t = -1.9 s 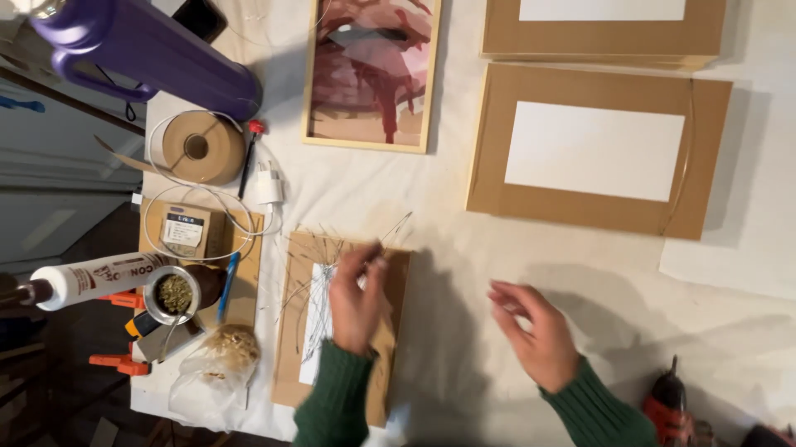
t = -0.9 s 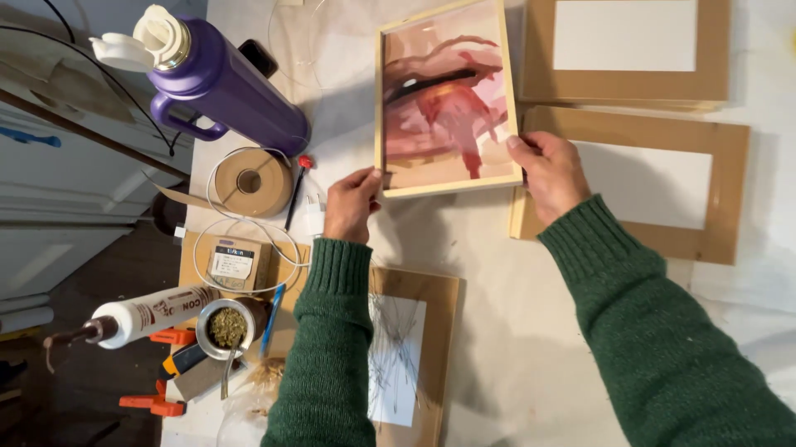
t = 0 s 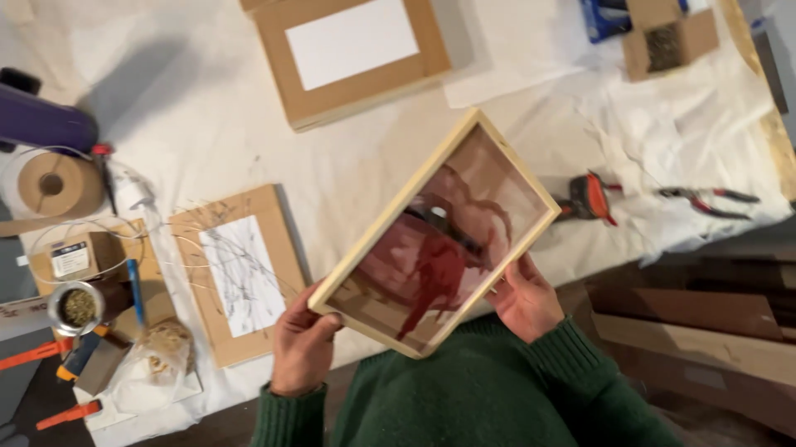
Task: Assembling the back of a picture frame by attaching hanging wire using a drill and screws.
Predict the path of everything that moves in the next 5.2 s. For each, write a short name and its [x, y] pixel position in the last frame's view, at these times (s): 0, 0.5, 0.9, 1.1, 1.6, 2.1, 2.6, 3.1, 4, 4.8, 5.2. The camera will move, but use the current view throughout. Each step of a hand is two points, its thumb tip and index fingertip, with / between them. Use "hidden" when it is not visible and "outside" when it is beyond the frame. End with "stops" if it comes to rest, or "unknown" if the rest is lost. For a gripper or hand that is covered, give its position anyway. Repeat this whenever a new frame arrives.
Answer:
wooden picture frame with lips painting and brown-taped back: [435, 236] [467, 258] [485, 273] [524, 254] [657, 236] [594, 238] [619, 235] [643, 237] [568, 266] [574, 264] [574, 262]
orange and black cordless drill: [578, 201] [517, 207] [535, 160] [567, 128] [620, 128] stops
wooden sanding stick: hidden hidden hidden hidden hidden hidden outside outside [552, 350] [537, 408] [554, 347]
left hand: [339, 317]/[332, 278] [326, 318]/[322, 282] [350, 343]/[342, 306] [379, 316]/[375, 280] [491, 334]/[514, 321] [491, 336]/[511, 328] [508, 322]/[527, 317] [522, 335]/[543, 316] [485, 282]/[498, 254] stops
right hand: [512, 266]/[508, 242] [583, 229]/[581, 189] [592, 181]/[592, 149] [615, 146]/[622, 116] [674, 204]/[627, 208] [635, 243]/[632, 232] outside outside [526, 363]/[524, 340] [525, 419]/[514, 404] [542, 370]/[537, 349]

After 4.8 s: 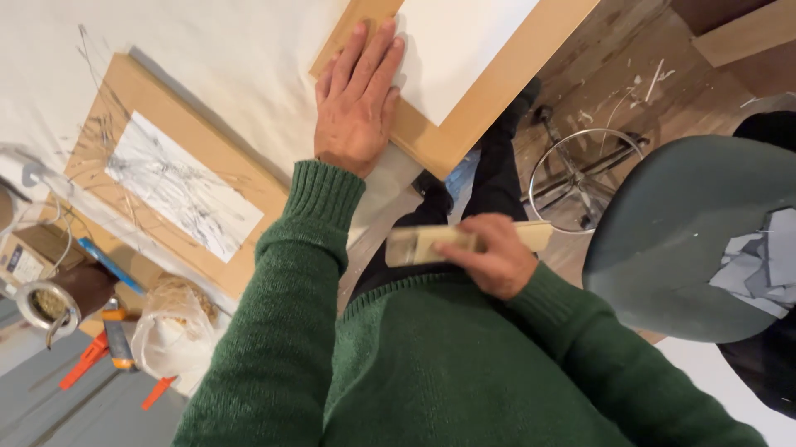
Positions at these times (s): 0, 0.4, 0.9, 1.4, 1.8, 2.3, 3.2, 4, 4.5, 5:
wooden picture frame with lips painting and brown-taped back: [458, 43] [458, 40] [473, 36] [476, 19] outside outside [501, 169] [527, 183] [517, 148] [519, 156]
wooden sanding stick: [463, 242] [476, 168] [496, 204] [500, 167] [510, 157] outside [671, 244] [545, 347] [670, 263] [665, 237]
left hand: [391, 92]/[397, 41] [391, 91]/[399, 38] [401, 84]/[414, 32] [403, 71]/[416, 16] [410, 70]/[425, 16] [400, 68]/[416, 15] [386, 198]/[371, 171] [519, 97]/[521, 57] [507, 115]/[503, 59] [510, 116]/[508, 60]
right hand: [465, 244]/[445, 237] [478, 189]/[465, 169] [459, 217]/[444, 200] [479, 192]/[461, 175] [479, 190]/[464, 179] outside [638, 222]/[629, 188] [522, 327]/[510, 289] [628, 282]/[656, 251] [639, 259]/[658, 229]

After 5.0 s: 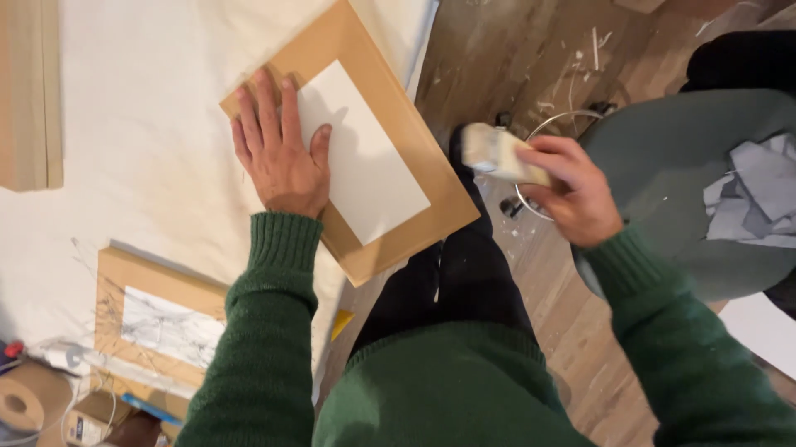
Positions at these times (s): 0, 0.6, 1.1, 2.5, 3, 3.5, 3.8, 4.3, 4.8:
wooden picture frame with lips painting and brown-taped back: [357, 149] [343, 141] [346, 140] [352, 155] [393, 207] [337, 284] [321, 348] [294, 243] [310, 199]
wooden sanding stick: [514, 159] [503, 203] [467, 169] [702, 241] hidden hidden hidden hidden hidden
left hand: [323, 120]/[282, 75] [315, 121]/[270, 77] [313, 119]/[264, 77] [319, 127]/[267, 87] [329, 240]/[298, 217] [306, 368]/[284, 345] outside/[265, 437] [292, 327]/[271, 300] [285, 270]/[286, 245]
right hand: [532, 186]/[524, 149] [505, 211]/[509, 163] [478, 201]/[472, 159] [493, 257]/[488, 227] [468, 195]/[467, 175] [430, 241]/[425, 198] [430, 272]/[363, 228] [344, 185]/[304, 159] [342, 144]/[318, 132]

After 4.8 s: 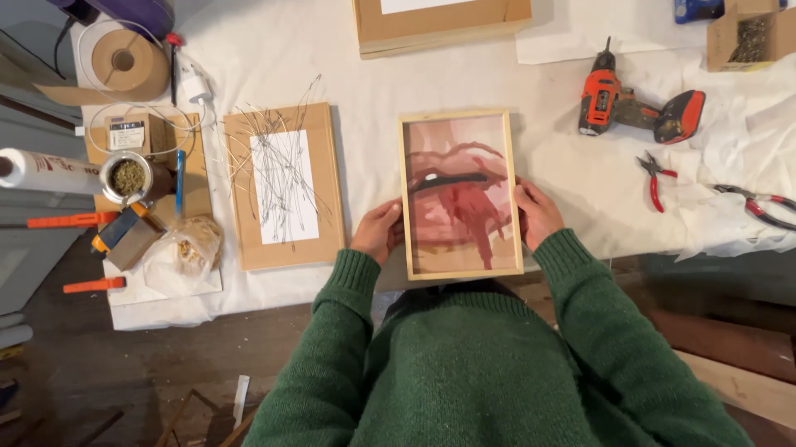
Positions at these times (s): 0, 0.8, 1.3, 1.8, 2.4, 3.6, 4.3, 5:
wooden picture frame with lips painting and brown-taped back: [460, 195] [470, 194] [442, 196] [440, 199] [453, 175] stops
orange and black cordless drill: [626, 108] [626, 108] [626, 108] [626, 108] [629, 79] [561, 251] [569, 241] [635, 228]
left hand: [395, 207]/[409, 200] [374, 212]/[383, 203] [387, 213]/[386, 197] [388, 256]/[386, 258] [406, 231]/[401, 235] [276, 247]/[260, 251] [296, 258]/[290, 262] [423, 237]/[430, 227]
right hand: [518, 188]/[507, 177] [555, 172]/[539, 159] [504, 219]/[503, 194] [503, 253]/[509, 254] [621, 125]/[638, 72] [570, 265]/[557, 226] [570, 266]/[566, 227] [606, 246]/[618, 214]

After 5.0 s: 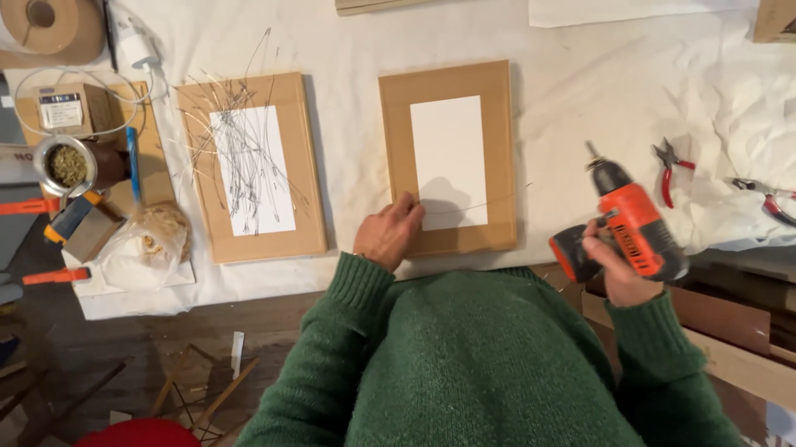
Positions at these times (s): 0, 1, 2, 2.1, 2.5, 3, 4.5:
orange and black cordless drill: [628, 230] [557, 264] [576, 270] [575, 268] [582, 275] [581, 289] [575, 289]
left hand: [405, 223]/[413, 212] [481, 216]/[484, 216] [475, 212]/[477, 208] [477, 215]/[478, 210] [475, 226]/[479, 220] [477, 257]/[476, 248] [299, 196]/[300, 192]
right hand: [594, 242]/[610, 209] [536, 271]/[541, 236] [554, 279]/[552, 240] [554, 280]/[550, 244] [561, 284]/[554, 250] [569, 301]/[552, 272] [548, 300]/[544, 275]

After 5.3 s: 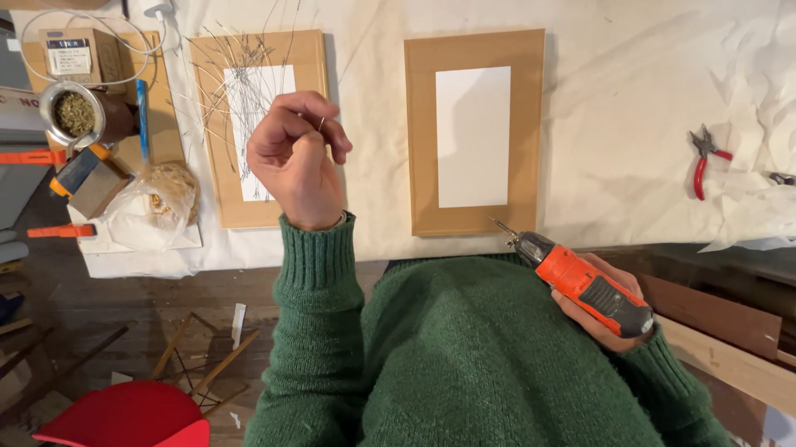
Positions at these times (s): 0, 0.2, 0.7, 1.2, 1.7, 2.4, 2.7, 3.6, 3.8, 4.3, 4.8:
orange and black cordless drill: [585, 286] [585, 285] [620, 278] [588, 270] [589, 268] [521, 301] [470, 297] [451, 285] stops
thin hanging wire: [321, 124] [338, 118] [430, 126] [485, 162] [480, 160] [458, 161] [452, 176] [440, 146] [440, 142] [439, 139] [428, 122]
left hand: [315, 133]/[315, 148] [327, 118]/[327, 136] [397, 136]/[380, 130] [462, 168]/[458, 150] [466, 178]/[468, 160] [431, 231]/[446, 218] [423, 236]/[405, 212] [421, 217]/[404, 202] [425, 216]/[405, 202] [426, 215]/[407, 202] [420, 217]/[417, 202]
right hand: [557, 298]/[556, 266] [558, 297]/[558, 266] [577, 281]/[579, 245] [559, 266]/[560, 237] [548, 271]/[557, 236] [528, 307]/[521, 262] [481, 303]/[478, 268] [460, 290]/[464, 258] [459, 290]/[461, 256] [458, 287]/[464, 258] [450, 287]/[461, 256]

